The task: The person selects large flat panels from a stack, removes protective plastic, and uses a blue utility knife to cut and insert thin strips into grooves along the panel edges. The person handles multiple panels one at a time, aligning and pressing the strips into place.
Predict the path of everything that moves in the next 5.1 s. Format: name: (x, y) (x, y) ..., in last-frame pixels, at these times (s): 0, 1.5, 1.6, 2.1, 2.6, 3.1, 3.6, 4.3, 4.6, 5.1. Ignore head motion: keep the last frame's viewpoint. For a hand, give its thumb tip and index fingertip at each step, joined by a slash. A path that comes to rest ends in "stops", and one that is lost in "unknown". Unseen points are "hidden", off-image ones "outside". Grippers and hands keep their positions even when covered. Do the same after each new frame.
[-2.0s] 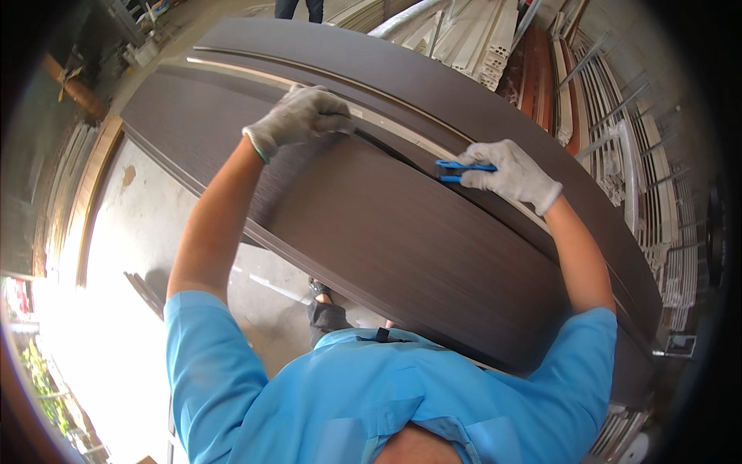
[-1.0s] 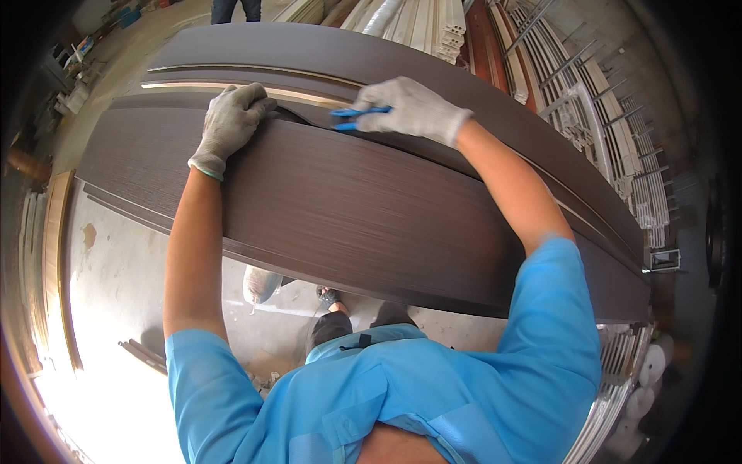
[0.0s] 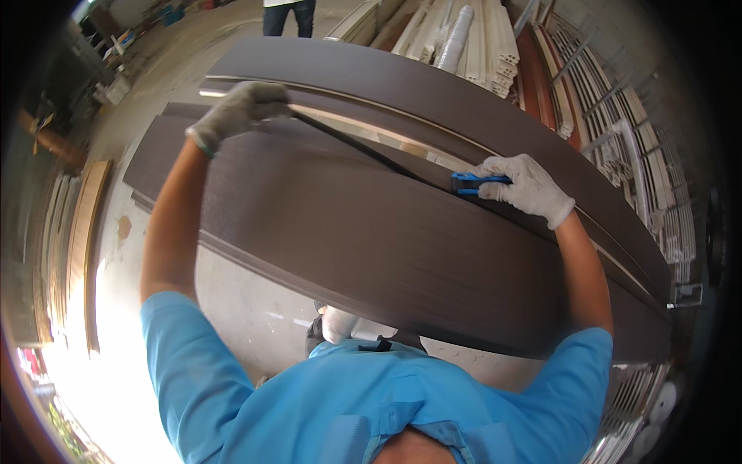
blue utility knife: (478, 182) (316, 123) (311, 119) (325, 128) (208, 108) (224, 109) (191, 104) (234, 93) (205, 95) (133, 109)
black rubber strip: (365, 148) (275, 124) (272, 124) (225, 124) (222, 127) (219, 126) (219, 127) hidden hidden hidden
long black rubber strip: hidden hidden hidden hidden hidden hidden hidden (173, 191) (161, 191) (130, 202)
left hand: (286, 110)/(285, 109) (255, 108)/(251, 110) (248, 112)/(247, 112) (170, 113)/(173, 117) (170, 114)/(176, 120) (173, 117)/(178, 122) (176, 117)/(181, 124) (195, 114)/(198, 113) (169, 109)/(167, 106) (147, 146)/(152, 136)
right hand: (476, 194)/(481, 179) (324, 131)/(333, 125) (310, 128)/(320, 122) (322, 138)/(334, 127) (205, 117)/(215, 110) (216, 117)/(231, 112) (186, 112)/(197, 106) (237, 94)/(239, 91) (274, 69)/(281, 54) (115, 109)/(130, 80)

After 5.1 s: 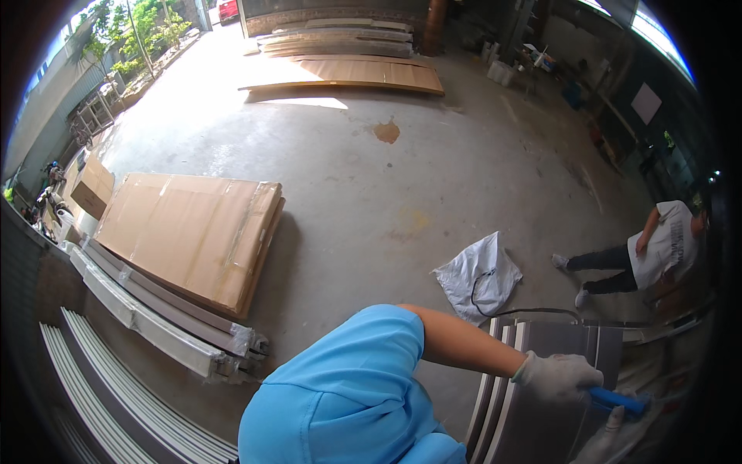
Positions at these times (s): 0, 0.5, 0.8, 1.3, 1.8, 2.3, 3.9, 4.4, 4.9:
blue utility knife: (617, 400) (524, 273) (551, 234) (625, 247) (563, 273) (457, 317) outside outside outside
black rubber strip: hidden hidden hidden (566, 402) (576, 328) (582, 313) hidden hidden hidden
long black rubber strip: (510, 311) (510, 311) (510, 311) (517, 262) (539, 303) (563, 259) hidden hidden hidden
left hand: (580, 408)/(585, 397) (512, 287)/(517, 277) (530, 218)/(537, 219) (545, 319)/(549, 321) (549, 280)/(534, 283) (565, 242)/(552, 251) unknown
right hand: (627, 401)/(639, 394) (532, 324)/(537, 299) (549, 308)/(545, 316) (557, 355)/(561, 359) (516, 308)/(521, 323) (428, 326)/(417, 338) outside outside outside

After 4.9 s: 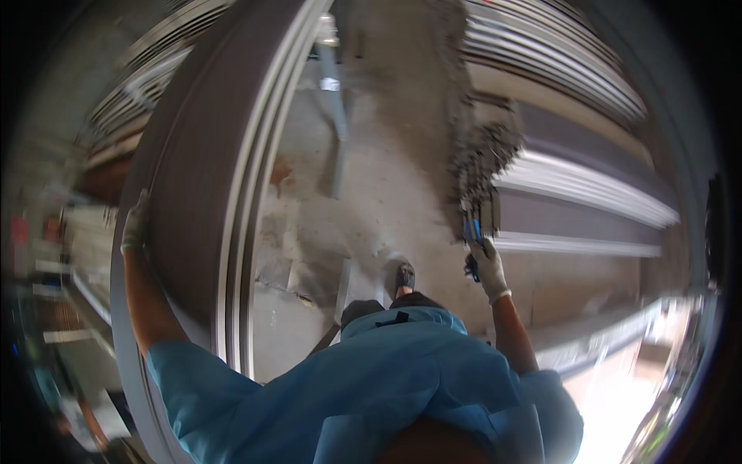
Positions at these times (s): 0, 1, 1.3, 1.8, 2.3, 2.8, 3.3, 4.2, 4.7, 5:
blue utility knife: (474, 235) (536, 121) (531, 115) (536, 123) stops
long dark brown panel: (203, 174) (203, 174) (203, 174) (232, 214) (232, 203) (233, 196) (251, 197) (411, 194) (482, 233) (546, 216)
black rubber strip: hidden hidden hidden hidden (161, 152) (151, 149) (206, 152) (522, 187) (610, 273) (650, 253)
long black rubber strip: (178, 308) (277, 333) stops
left hand: (146, 197)/(151, 200) (135, 275)/(136, 282) (140, 279)/(143, 287) (153, 245)/(166, 262) (154, 239)/(165, 260) (146, 247)/(145, 266) (210, 289)/(189, 269) (465, 361)/(435, 351) (512, 392)/(495, 380) (578, 349)/(568, 338)
right hand: (471, 241)/(468, 244) (532, 136)/(538, 133) (524, 128)/(534, 120) (280, 144)/(275, 142) (250, 138)/(248, 138) (255, 127)/(255, 136) (291, 112)/(283, 130) (486, 146)/(451, 147) (574, 205)/(538, 192) (616, 220)/(588, 204)

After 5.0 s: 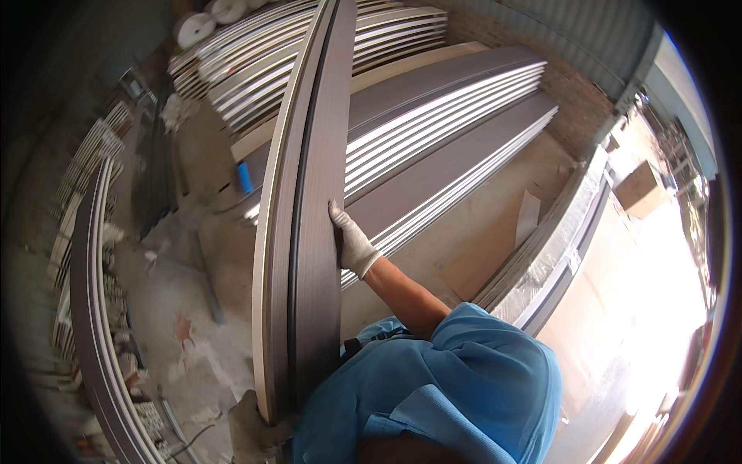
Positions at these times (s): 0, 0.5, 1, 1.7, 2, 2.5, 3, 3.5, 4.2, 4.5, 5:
long dark brown panel: (304, 249) (376, 211) (456, 182) (475, 173) (484, 172) (485, 169) (469, 183) (464, 198) (457, 207) stops
black rubber strip: (294, 238) (407, 170) (492, 129) (493, 113) (494, 113) (491, 115) (467, 138) (460, 154) hidden hidden hidden
left hand: (295, 414)/(274, 405) (362, 304)/(334, 289) (472, 171)/(437, 156) (473, 115)/(453, 109) (475, 114)/(452, 113) (476, 116)/(455, 120) (449, 145)/(424, 155) (442, 157)/(420, 166) (416, 196)/(415, 206) (405, 232)/(410, 245) (396, 233)/(403, 240)
right hand: (333, 198)/(314, 207) (444, 147)/(414, 154) (509, 135)/(489, 137) (523, 129)/(508, 132) (527, 132)/(518, 137) (526, 128)/(520, 135) (506, 140)/(506, 156) (498, 157)/(500, 170) stops

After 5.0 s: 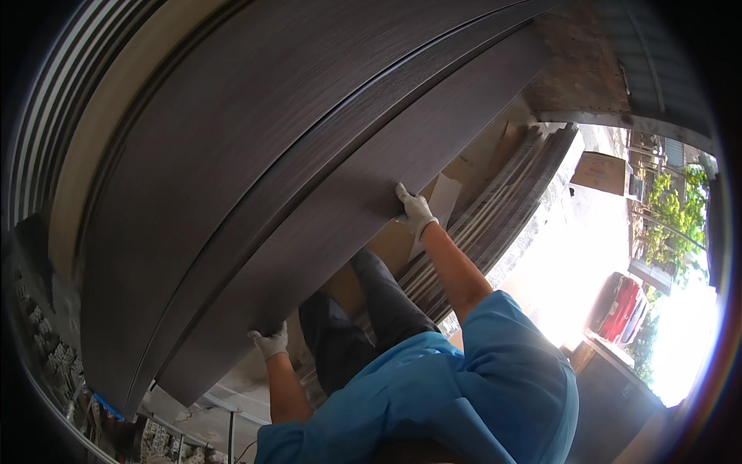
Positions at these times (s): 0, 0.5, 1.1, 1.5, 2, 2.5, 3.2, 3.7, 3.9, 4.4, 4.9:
long dark brown panel: (330, 226) (325, 230) (335, 220) (284, 272) (248, 309) (236, 294) (223, 334) (214, 337) (216, 341) (224, 333) (292, 266)
black rubber strip: hidden hidden hidden (257, 252) (217, 296) (212, 272) (191, 325) (188, 326) (191, 325) (195, 325) (261, 252)
left hand: (245, 329)/(257, 318) (248, 333)/(266, 332) (245, 321)/(259, 312) (264, 313)/(275, 306) (240, 342)/(250, 333) (209, 373)/(217, 375) (186, 382)/(189, 379) (168, 379)/(184, 377) (172, 380)/(187, 378) (183, 371)/(181, 376) (224, 355)/(236, 354)
right hand: (397, 183)/(400, 195) (382, 194)/(379, 161) (366, 188)/(345, 155) (372, 181)/(350, 149) (274, 259)/(258, 237) (271, 249)/(252, 228) (267, 257)/(247, 230) (272, 261)/(246, 230) (277, 258)/(251, 225) (268, 273)/(248, 239) (295, 223)/(311, 198)

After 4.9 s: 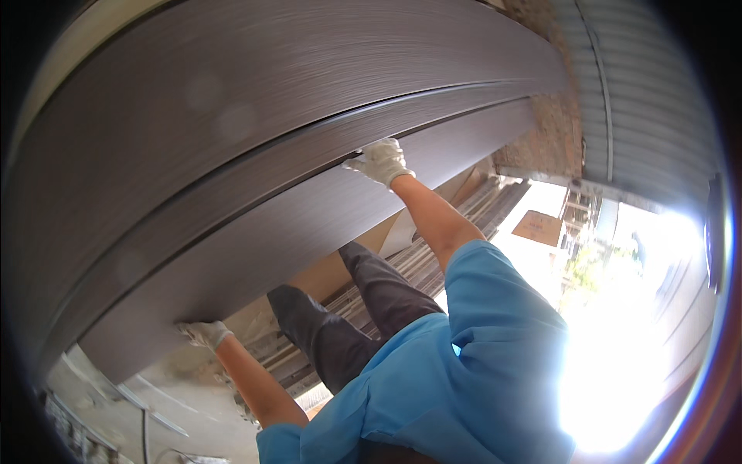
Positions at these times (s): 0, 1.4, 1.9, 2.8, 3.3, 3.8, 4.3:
long dark brown panel: (313, 215) (336, 201) hidden hidden hidden hidden hidden
black rubber strip: (301, 181) hidden (270, 201) (270, 201) hidden hidden hidden
left hand: (172, 323)/(182, 327) (203, 300)/(216, 289) (288, 321)/(284, 310) (208, 448)/(208, 439) outside/(159, 455) unknown
right hand: (339, 168)/(355, 153) (413, 175)/(397, 190) (395, 186)/(396, 187) (127, 326)/(128, 310) (58, 383)/(56, 370) (23, 294)/(15, 259) unknown

